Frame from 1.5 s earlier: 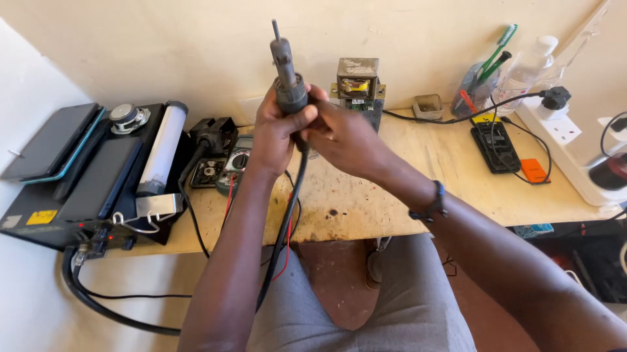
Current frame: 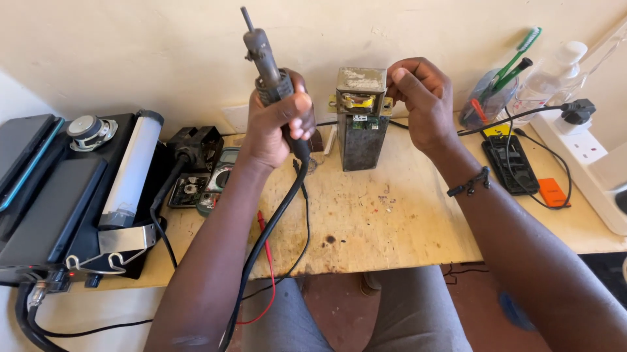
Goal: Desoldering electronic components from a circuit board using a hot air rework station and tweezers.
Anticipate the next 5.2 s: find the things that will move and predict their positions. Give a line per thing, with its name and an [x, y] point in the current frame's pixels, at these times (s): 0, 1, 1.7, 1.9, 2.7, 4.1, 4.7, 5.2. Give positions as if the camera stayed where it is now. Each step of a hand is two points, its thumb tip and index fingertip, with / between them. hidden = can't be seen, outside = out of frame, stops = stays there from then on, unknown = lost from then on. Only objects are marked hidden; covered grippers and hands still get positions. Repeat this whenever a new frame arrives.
black hot air gun with hose: [277, 93] [292, 96] [300, 99] [304, 102] [306, 103] [294, 97] [276, 87] [276, 98]
metal block stand with transformer and circuit board: [362, 119] [362, 119] [362, 119] [358, 117] [359, 117] [347, 109] stops
left hand: [309, 104]/[302, 99] [325, 109]/[312, 98] [334, 117]/[320, 106] [336, 120]/[324, 108] [338, 117]/[329, 99] [326, 103]/[316, 89] [301, 89]/[293, 85] [263, 82]/[295, 90]
right hand: [397, 73]/[388, 78] [399, 93]/[372, 63] [395, 95]/[370, 66] [392, 102]/[369, 62] [363, 141]/[363, 70] [350, 127]/[363, 59] [354, 126]/[368, 61] [356, 127]/[373, 60]

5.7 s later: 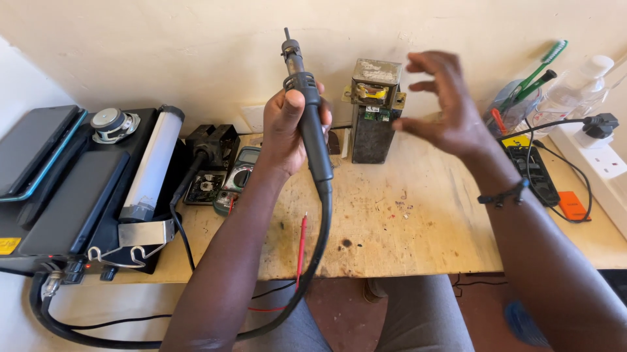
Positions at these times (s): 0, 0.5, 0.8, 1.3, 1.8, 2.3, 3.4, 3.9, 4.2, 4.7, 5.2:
black hot air gun with hose: [306, 100] [304, 92] [302, 85] [312, 101] [306, 94] [328, 86] [280, 66] [292, 71] stops
metal tweezers: hidden hidden hidden hidden hidden hidden hidden hidden [524, 67] [461, 98] [463, 91]
left hand: [294, 96]/[323, 92] [292, 108]/[320, 88] [299, 107]/[327, 109] [275, 34]/[280, 115] [431, 233]/[431, 234] [326, 112]/[276, 69] [272, 24]/[278, 32] [287, 31]/[296, 41] stops
right hand: [396, 128]/[407, 59] [333, 132]/[316, 122] [318, 159]/[289, 144] [304, 135]/[305, 98] [299, 141]/[297, 107] [317, 125]/[320, 67] [553, 77]/[512, 75] [531, 93]/[503, 91] [554, 40]/[533, 40] [482, 69]/[470, 70] [473, 96]/[473, 105]

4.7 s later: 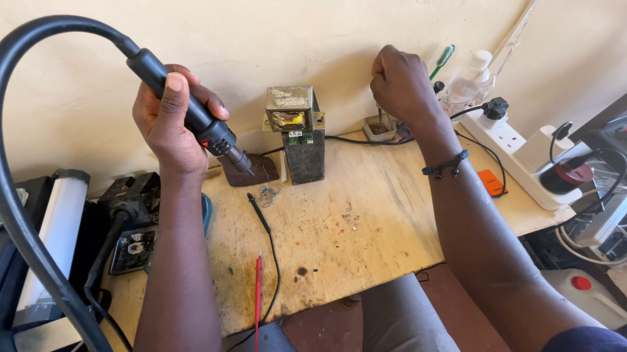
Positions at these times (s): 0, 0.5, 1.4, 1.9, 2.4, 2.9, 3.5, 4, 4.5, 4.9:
metal tweezers: [379, 106] [380, 98] [382, 102] [381, 96] [382, 95] [380, 97] [381, 95] [380, 96] [368, 71] [352, 86]
left hand: [178, 79]/[195, 84] [177, 78]/[195, 84] [150, 84]/[184, 83] [159, 80]/[192, 85] [159, 80]/[192, 84] [161, 80]/[192, 85] [160, 80]/[192, 85] [162, 82]/[193, 86] [165, 84]/[195, 85] [162, 96]/[193, 94]
right hand: [390, 77]/[381, 79] [390, 101]/[392, 109] [391, 106]/[389, 118] [395, 105]/[388, 116] [398, 103]/[389, 110] [390, 102]/[379, 110] [389, 101]/[384, 107] [390, 101]/[381, 109] [364, 70]/[359, 76] [346, 91]/[346, 88]

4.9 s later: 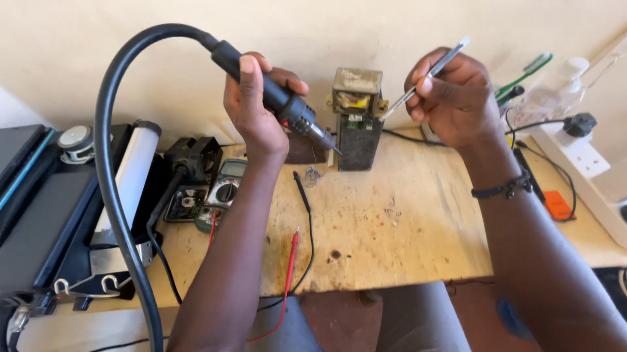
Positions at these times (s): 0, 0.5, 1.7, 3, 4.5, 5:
black hot air gun with hose: [275, 97] [264, 70] [338, 59] [348, 67] stops
metal tweezers: [424, 79] [410, 90] [406, 92] [405, 94] [432, 77] [471, 76]
left hand: [247, 64]/[270, 68] [239, 27]/[264, 36] [325, 10]/[334, 19] [343, 17]/[346, 34] [348, 18]/[347, 37] [348, 23]/[350, 30]
right hand: [417, 84]/[417, 80] [403, 95]/[403, 92] [404, 98]/[404, 93] [403, 99]/[402, 94] [437, 80]/[426, 80] [572, 59]/[472, 69]

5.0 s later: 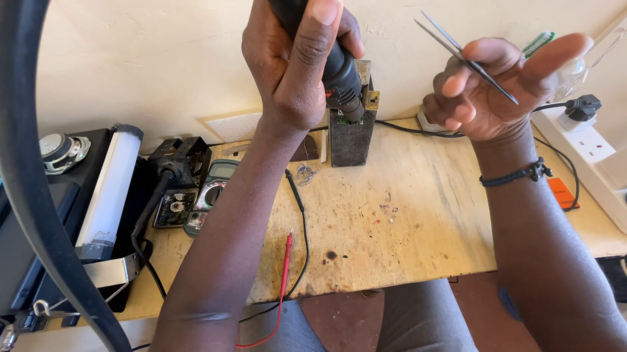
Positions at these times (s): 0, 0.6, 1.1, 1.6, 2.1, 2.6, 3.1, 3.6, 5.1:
metal tweezers: [468, 61] [456, 80] [383, 201] [384, 193] [376, 191] [375, 184] [375, 180] [375, 178] [425, 103]
right hand: [581, 37]/[469, 52] [446, 100]/[443, 91] [383, 204]/[378, 213] [382, 199]/[386, 201] [376, 195]/[374, 200] [375, 188]/[370, 192] [371, 182]/[371, 186] [373, 178]/[374, 185] [426, 104]/[410, 110]

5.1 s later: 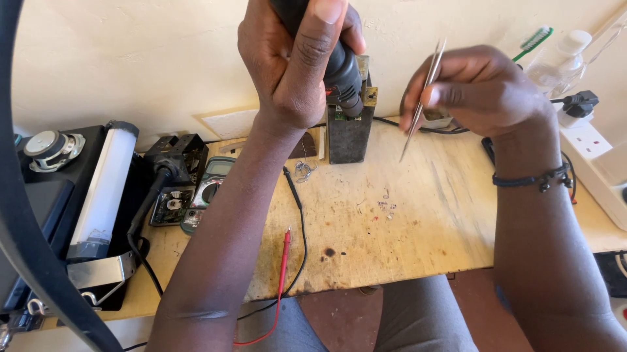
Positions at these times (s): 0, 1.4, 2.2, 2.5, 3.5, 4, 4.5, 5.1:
black hot air gun with hose: [337, 59] [336, 56] [331, 68] stops
metal tweezers: [423, 98] [442, 92] [411, 134] stops
left hand: [329, 2]/outside [337, 9]/[344, 2] [329, 6]/[342, 49] [327, 7]/[344, 55] [325, 6]/[343, 51] [325, 4]/[336, 24] [327, 6]/[338, 0] [325, 11]/outside
right hand: [424, 100]/[408, 106] [410, 94]/[403, 96] [384, 131]/[386, 119] stops

